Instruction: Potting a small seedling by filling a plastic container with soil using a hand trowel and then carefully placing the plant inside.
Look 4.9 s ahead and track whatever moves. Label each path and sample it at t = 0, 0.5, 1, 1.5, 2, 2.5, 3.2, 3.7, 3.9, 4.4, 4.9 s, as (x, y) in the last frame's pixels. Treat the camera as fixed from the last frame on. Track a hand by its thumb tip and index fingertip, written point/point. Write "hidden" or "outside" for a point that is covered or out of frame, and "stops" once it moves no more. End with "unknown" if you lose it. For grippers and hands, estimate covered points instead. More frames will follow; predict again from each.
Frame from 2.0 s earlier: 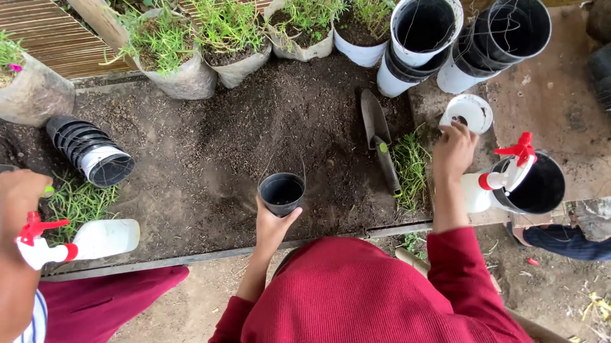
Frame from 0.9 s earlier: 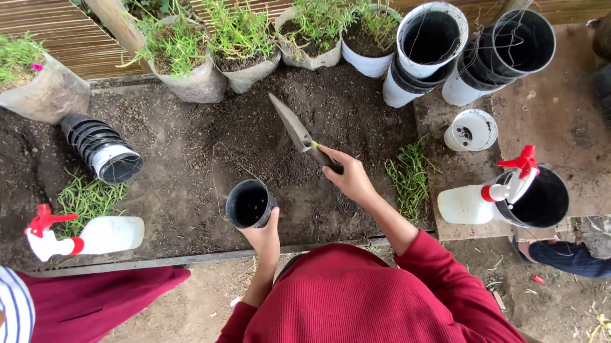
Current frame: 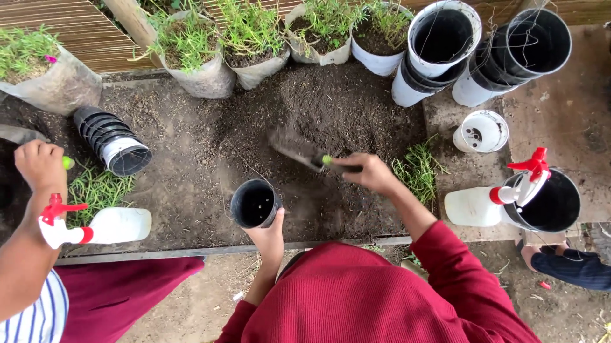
small black plastic pot with wire hanger: (255, 204) (281, 196) (304, 194) (328, 166) (322, 170) (323, 167) (324, 169) (299, 171) (287, 182) (277, 188) (325, 175)
hand trowel with gray and green handle: (316, 158) (360, 147) (390, 190) (385, 170) (382, 160) (386, 170) (379, 178) (406, 171) (388, 182) (358, 164) (422, 173)
left hand: (287, 208)/(244, 205) (310, 203)/(267, 192) (322, 208)/(290, 186) (343, 178)/(313, 160) (337, 182)/(306, 164) (339, 182)/(308, 162) (337, 181)/(304, 161) (321, 181)/(287, 165) (309, 195)/(274, 177) (303, 198)/(264, 183) (336, 192)/(311, 170)
right hand: (346, 181)/(334, 166) (388, 164)/(369, 150) (411, 219)/(406, 196) (421, 189)/(420, 177) (412, 177)/(411, 171) (426, 171)/(424, 171) (411, 194)/(412, 195) (447, 184)/(444, 182) (433, 175)/(439, 181) (404, 154)/(404, 160) (460, 190)/(459, 190)

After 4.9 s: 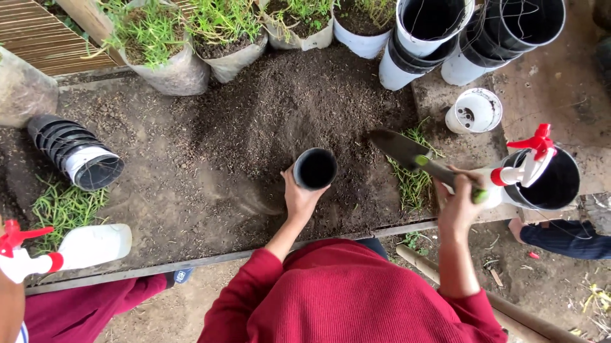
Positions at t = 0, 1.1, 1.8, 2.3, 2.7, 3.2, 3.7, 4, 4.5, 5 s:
small black plastic pot with wire hanger: (314, 170) (324, 157) (326, 161) (325, 159) (325, 159) (325, 159) (325, 159) (325, 159) (326, 163) (258, 174)
hand trowel with gray and green handle: (418, 160) (351, 159) (394, 168) (384, 154) (408, 162) (341, 159) (351, 169) (363, 189) (407, 194) (374, 197)
left hand: (328, 187)/(299, 165) (341, 174)/(310, 153) (342, 175)/(309, 154) (336, 212)/(318, 178) (338, 213)/(317, 179) (333, 208)/(314, 180) (333, 212)/(313, 180) (330, 211)/(309, 182) (342, 189)/(301, 155) (287, 188)/(221, 169)
right hand: (459, 175)/(458, 175) (352, 148)/(357, 150) (466, 198)/(467, 193) (424, 170)/(421, 174) (479, 173)/(479, 180) (349, 145)/(352, 149) (376, 160)/(376, 163) (368, 215)/(372, 196) (441, 208)/(432, 198) (381, 230)/(383, 209)

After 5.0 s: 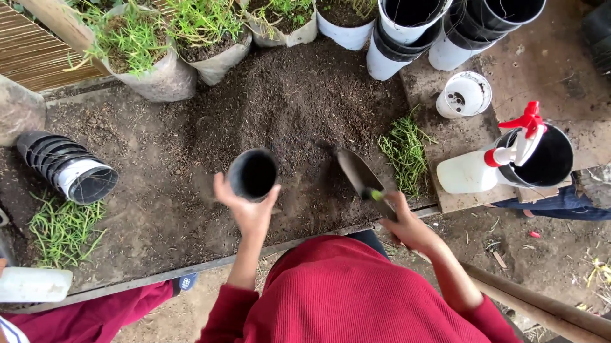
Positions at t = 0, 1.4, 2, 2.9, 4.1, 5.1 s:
small black plastic pot with wire hanger: (253, 174) (291, 176) (315, 152) (309, 156) stops
hand trowel with gray and green handle: (370, 189) (352, 120) (372, 166) (386, 147) (328, 143) (385, 151)
left hand: (282, 186)/(215, 172) (313, 187)/(268, 169) (334, 177)/(286, 147) (298, 219)/(287, 199) (290, 218)/(283, 202) (291, 220)/(288, 204)
right hand: (380, 221)/(381, 199) (384, 130)/(365, 128) (389, 190)/(387, 172) (432, 167)/(422, 155) (320, 135)/(334, 128) (428, 165)/(423, 165)

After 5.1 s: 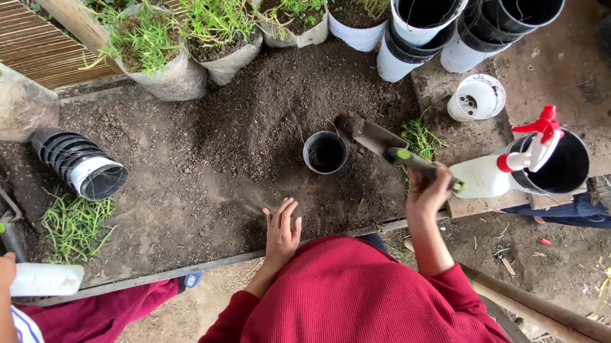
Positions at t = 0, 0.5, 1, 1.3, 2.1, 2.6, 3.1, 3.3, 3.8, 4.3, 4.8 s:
hand trowel with gray and green handle: (397, 152) (364, 149) (336, 141) (425, 143) (403, 147) (344, 142) (325, 142) (337, 146) stops
right hand: (441, 167)/(436, 166) (388, 146)/(387, 144) (326, 128)/(336, 127) (476, 137)/(486, 142) (462, 146)/(462, 149) (341, 124)/(347, 128) (312, 140)/(322, 142) (328, 134)/(338, 137) (332, 129)/(344, 132) (328, 129)/(339, 132) (333, 132)/(341, 136)

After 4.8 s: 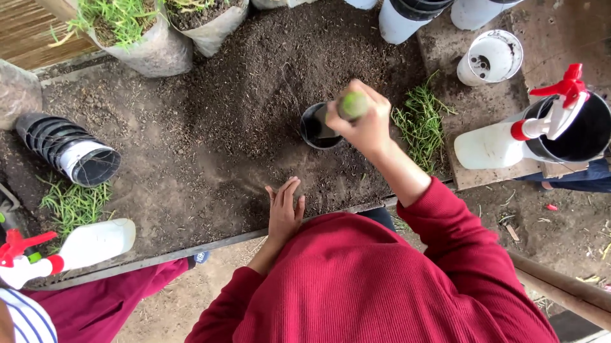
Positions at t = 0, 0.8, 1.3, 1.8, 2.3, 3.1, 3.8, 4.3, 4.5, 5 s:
hand trowel with gray and green handle: (337, 115) (338, 113) (420, 134) (386, 126) (404, 117) (356, 126) (404, 107) (412, 120) (396, 114) (389, 125)
right hand: (330, 103)/(340, 107) (322, 103)/(338, 103) (468, 136)/(471, 135) (428, 134)/(425, 136) (458, 125)/(456, 130) (373, 109)/(376, 108) (431, 117)/(429, 114) (452, 132)/(449, 133) (438, 123)/(437, 128) (440, 125)/(433, 129)

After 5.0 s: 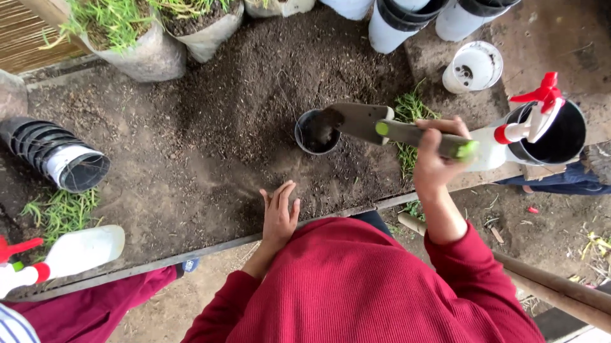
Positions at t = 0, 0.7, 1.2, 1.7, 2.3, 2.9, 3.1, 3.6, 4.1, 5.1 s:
small black plastic pot with wire hanger: (317, 132) (317, 132) (317, 132) (317, 132) (317, 132) (317, 132) (317, 132) (319, 132) (303, 151) (322, 130)
hand trowel with gray and green handle: (381, 128) (343, 134) (384, 134) (372, 148) (391, 132) (389, 134) (421, 122) (409, 157) (363, 145) (373, 127)
left hand: (298, 200)/(294, 184) (292, 198)/(289, 184) (294, 198)/(290, 183) (294, 195)/(292, 180) (294, 194)/(281, 176) (293, 194)/(279, 177) (292, 196)/(280, 179) (344, 147)/(292, 130) (325, 162)/(278, 148) (325, 172)/(293, 148)
right hand: (429, 128)/(423, 131) (359, 122)/(363, 127) (421, 142)/(420, 147) (399, 187)/(389, 162) (416, 160)/(415, 149) (426, 169)/(424, 139) (454, 159)/(455, 133) (435, 185)/(437, 167) (389, 163)/(385, 153) (424, 148)/(406, 139)

